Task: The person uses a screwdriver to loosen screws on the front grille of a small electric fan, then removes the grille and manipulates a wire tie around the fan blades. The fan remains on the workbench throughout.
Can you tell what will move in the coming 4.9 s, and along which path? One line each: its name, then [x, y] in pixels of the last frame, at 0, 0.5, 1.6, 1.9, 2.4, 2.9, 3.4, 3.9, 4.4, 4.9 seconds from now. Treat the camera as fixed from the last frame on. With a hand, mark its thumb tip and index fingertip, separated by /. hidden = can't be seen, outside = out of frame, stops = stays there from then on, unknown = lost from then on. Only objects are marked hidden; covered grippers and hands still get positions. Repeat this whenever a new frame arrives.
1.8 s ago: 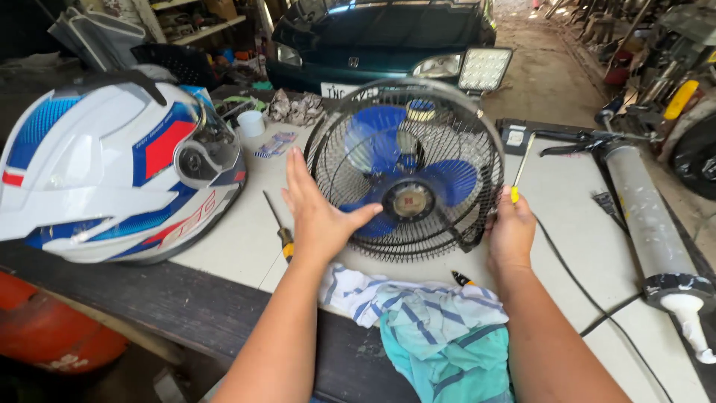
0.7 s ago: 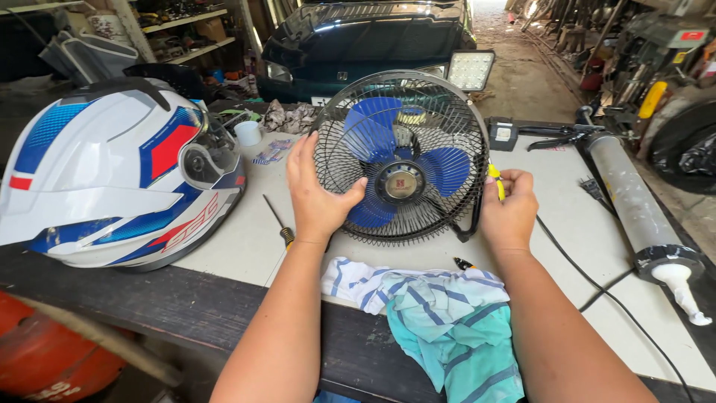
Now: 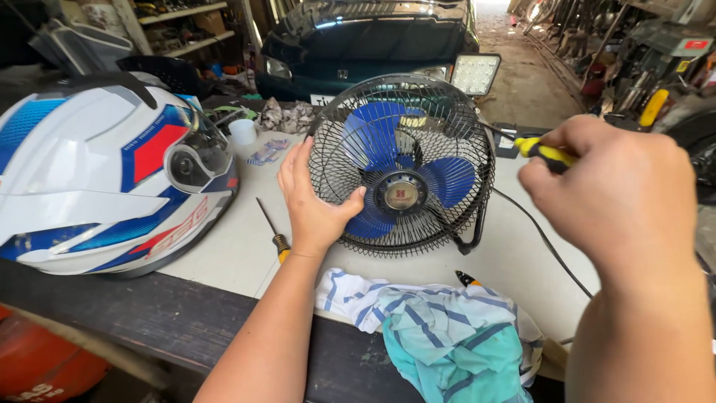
yellow-handled screwdriver: [522, 144] [529, 140] [507, 143] [515, 143] [510, 140] [511, 142] [519, 131] [508, 138] stops
right hand: [534, 161]/[557, 145] [537, 158]/[565, 141] [504, 170]/[540, 151] [525, 167]/[553, 173] [512, 163]/[542, 166] [521, 145]/[546, 161] [529, 144]/[547, 141] [510, 163]/[541, 147] [518, 142]/[546, 142] [527, 133]/[541, 138]

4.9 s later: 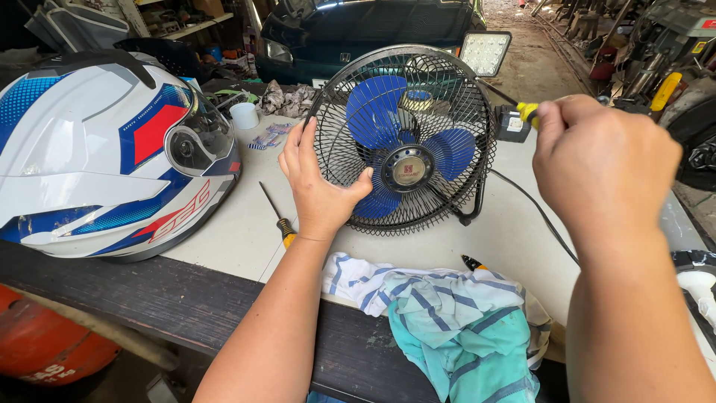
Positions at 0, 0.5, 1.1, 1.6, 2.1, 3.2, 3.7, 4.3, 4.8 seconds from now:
yellow-handled screwdriver: [525, 110] [517, 109] [492, 110] [551, 102] [544, 107] [502, 105] stops
left hand: [368, 172]/[313, 120] [368, 171]/[313, 120] [368, 173]/[313, 122] [398, 151]/[357, 70] [389, 137]/[433, 46] [374, 217]/[297, 187] [379, 210]/[310, 192] [371, 198]/[302, 175] [379, 199]/[298, 160]
right hand: [543, 107]/[558, 113] [527, 133]/[556, 131] [503, 127]/[527, 127] [560, 125]/[591, 123] [561, 120]/[584, 121] [506, 120]/[516, 127] [504, 122]/[509, 137] stops

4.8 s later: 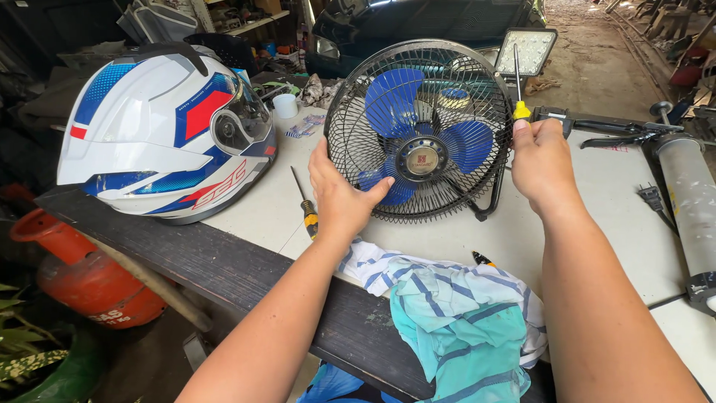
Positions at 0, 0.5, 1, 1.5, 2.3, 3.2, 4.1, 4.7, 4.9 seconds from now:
yellow-handled screwdriver: [520, 107] [519, 107] [517, 108] [522, 109] [522, 107] [558, 107] [556, 127] [552, 127] [545, 126]
left hand: [390, 183]/[320, 142] [380, 154]/[337, 89] [381, 155]/[338, 93] [382, 154]/[335, 73] [422, 124]/[421, 16] [441, 140]/[432, 36] stops
right hand: [520, 121]/[524, 137] [516, 121]/[519, 135] [515, 122]/[518, 135] [513, 125]/[517, 125] [472, 137]/[508, 118] [546, 118]/[556, 119] [568, 151]/[585, 150] [565, 154]/[581, 148] [571, 150]/[584, 146]

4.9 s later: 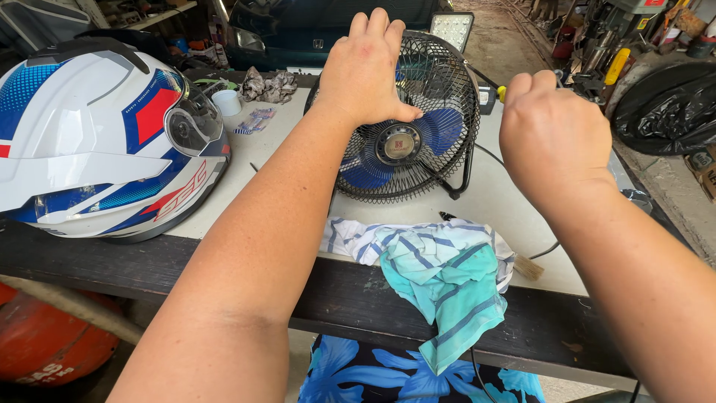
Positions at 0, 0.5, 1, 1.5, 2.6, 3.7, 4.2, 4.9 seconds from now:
yellow-handled screwdriver: [501, 92] [505, 92] [500, 87] [499, 87] [504, 91] [486, 101] [510, 49] [510, 87]
right hand: [524, 109]/[533, 105] [507, 101]/[532, 95] [508, 98]/[522, 107] [503, 94]/[526, 105] [518, 108]/[532, 102] [485, 107]/[512, 108] [494, 56]/[497, 66] [508, 100]/[526, 88]

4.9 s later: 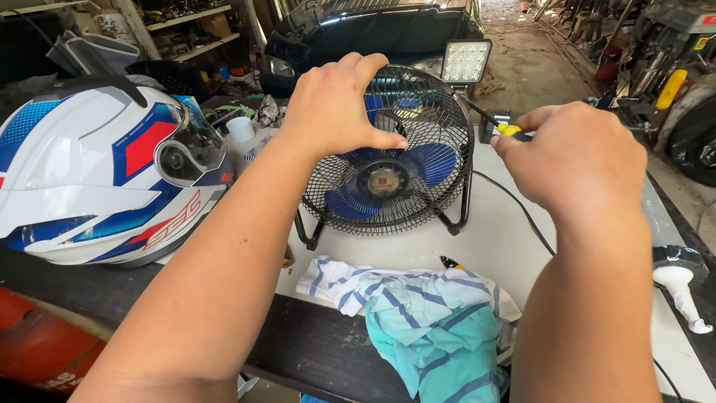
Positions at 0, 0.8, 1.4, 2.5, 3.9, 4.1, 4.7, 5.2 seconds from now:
small black electric fan with blue blades: [385, 151] [385, 153] [383, 151] [380, 155] [359, 159] stops
yellow-handled screwdriver: [505, 129] [503, 134] [492, 130] [482, 125] [468, 101] [483, 120] [472, 113] [459, 112]
left hand: [400, 148]/[379, 61] [404, 149]/[381, 61] [408, 145]/[381, 61] [404, 142]/[377, 62] [394, 147]/[365, 63] [393, 149]/[366, 66] [394, 149]/[364, 66] [396, 150]/[366, 60]
right hand: [502, 143]/[525, 130] [501, 149]/[527, 136] [493, 144]/[520, 134] [481, 133]/[494, 127] [481, 124]/[489, 113] [482, 122]/[501, 116] [483, 133]/[496, 124] [474, 136]/[484, 128]

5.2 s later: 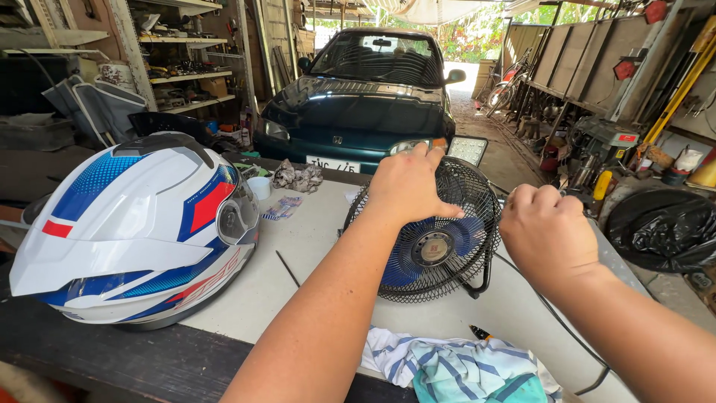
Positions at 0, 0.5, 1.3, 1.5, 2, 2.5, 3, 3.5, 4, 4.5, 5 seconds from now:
yellow-handled screwdriver: [512, 196] [523, 193] [528, 193] [526, 200] [536, 194] [529, 198] [531, 199] [526, 206] [522, 201] [524, 194] [522, 195]
right hand: [527, 216]/[533, 210] [543, 212]/[545, 207] [542, 210]/[544, 201] [528, 201]/[535, 205] [554, 210]/[557, 201] [552, 221]/[556, 217] [531, 211]/[556, 209] [533, 203]/[551, 206] [530, 210]/[543, 215] [541, 208]/[549, 208] [518, 207]/[539, 207]

